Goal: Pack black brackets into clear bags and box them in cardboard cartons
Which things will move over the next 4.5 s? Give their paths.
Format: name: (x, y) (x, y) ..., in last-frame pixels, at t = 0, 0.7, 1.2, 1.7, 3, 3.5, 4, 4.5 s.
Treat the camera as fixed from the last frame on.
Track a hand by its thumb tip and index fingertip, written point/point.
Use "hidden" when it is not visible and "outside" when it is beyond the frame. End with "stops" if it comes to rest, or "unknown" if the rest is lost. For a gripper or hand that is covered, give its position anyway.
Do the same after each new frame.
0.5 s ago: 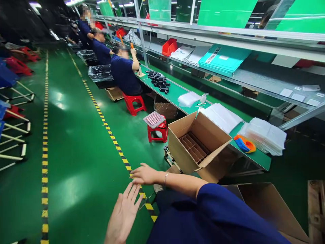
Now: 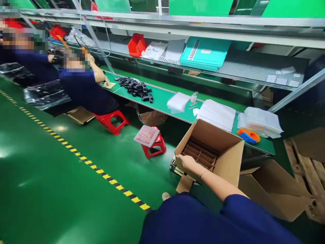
cardboard carton with dividers: (208, 156) (206, 152) (207, 151) (208, 151) hidden (208, 154) (210, 148) (214, 145)
right hand: (183, 161)/(179, 157) (182, 154)/(186, 153) (182, 156)/(185, 152) (186, 141)/(188, 140) unknown

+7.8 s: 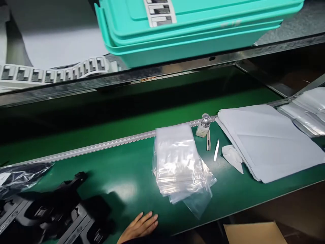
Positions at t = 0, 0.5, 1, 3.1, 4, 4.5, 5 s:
black bracket: hidden (92, 217) (97, 211) (90, 198) stops
left hand: (147, 229)/(158, 226) (150, 238)/(155, 224) outside/(58, 233) outside/(120, 234) (154, 193)/(156, 178) (78, 232)/(88, 213) (93, 196)/(80, 183)

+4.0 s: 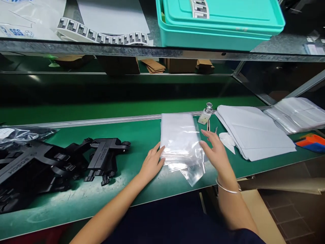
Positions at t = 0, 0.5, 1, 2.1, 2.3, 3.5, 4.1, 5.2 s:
black bracket: hidden hidden hidden (162, 154) (167, 158) (153, 162) (154, 162) (156, 167)
left hand: (163, 158)/(165, 148) (111, 162)/(116, 153) (111, 151)/(99, 139) (155, 166)/(155, 146) (161, 172)/(160, 151) (139, 163)/(143, 157) (142, 168)/(144, 155) (139, 179)/(144, 159)

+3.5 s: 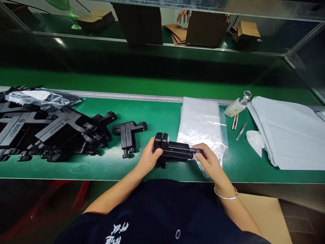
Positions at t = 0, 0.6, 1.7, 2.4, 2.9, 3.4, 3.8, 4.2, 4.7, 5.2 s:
black bracket: (174, 150) (175, 150) (178, 157) (182, 153) (173, 152) (174, 151) (174, 152) (175, 153) (174, 154) (178, 150)
left hand: (162, 149)/(163, 141) (165, 155)/(165, 140) (160, 165)/(165, 145) (175, 163)/(174, 147) (162, 150)/(163, 137) unknown
right hand: (196, 152)/(192, 149) (201, 151)/(199, 150) (188, 167)/(188, 149) (190, 162)/(188, 144) (200, 153)/(196, 151) (201, 151)/(196, 148) (202, 155)/(198, 150) (203, 153)/(199, 156) (203, 154)/(198, 149) (197, 150)/(196, 156)

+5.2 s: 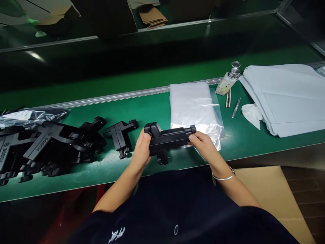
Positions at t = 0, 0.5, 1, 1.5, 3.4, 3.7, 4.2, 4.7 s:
black bracket: (168, 140) (159, 140) (158, 139) (155, 139) (169, 150) (166, 152) (170, 149) (164, 141)
left hand: (146, 131)/(154, 128) (147, 128)/(156, 127) (149, 128)/(158, 125) (148, 130)/(156, 125) (176, 144)/(175, 120) (171, 137)/(172, 124) (168, 159)/(164, 130) (157, 136)/(165, 132)
right hand: (188, 136)/(189, 141) (187, 135)/(186, 134) (192, 131)/(190, 131) (190, 133)/(188, 129) unknown

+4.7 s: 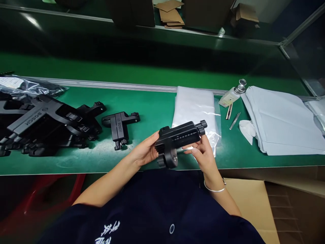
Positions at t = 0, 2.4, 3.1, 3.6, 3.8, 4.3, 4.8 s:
black bracket: (179, 140) (160, 132) stops
left hand: (162, 133)/(168, 132) (120, 114)/(135, 102) outside outside unknown
right hand: (190, 148)/(193, 130) outside outside outside unknown

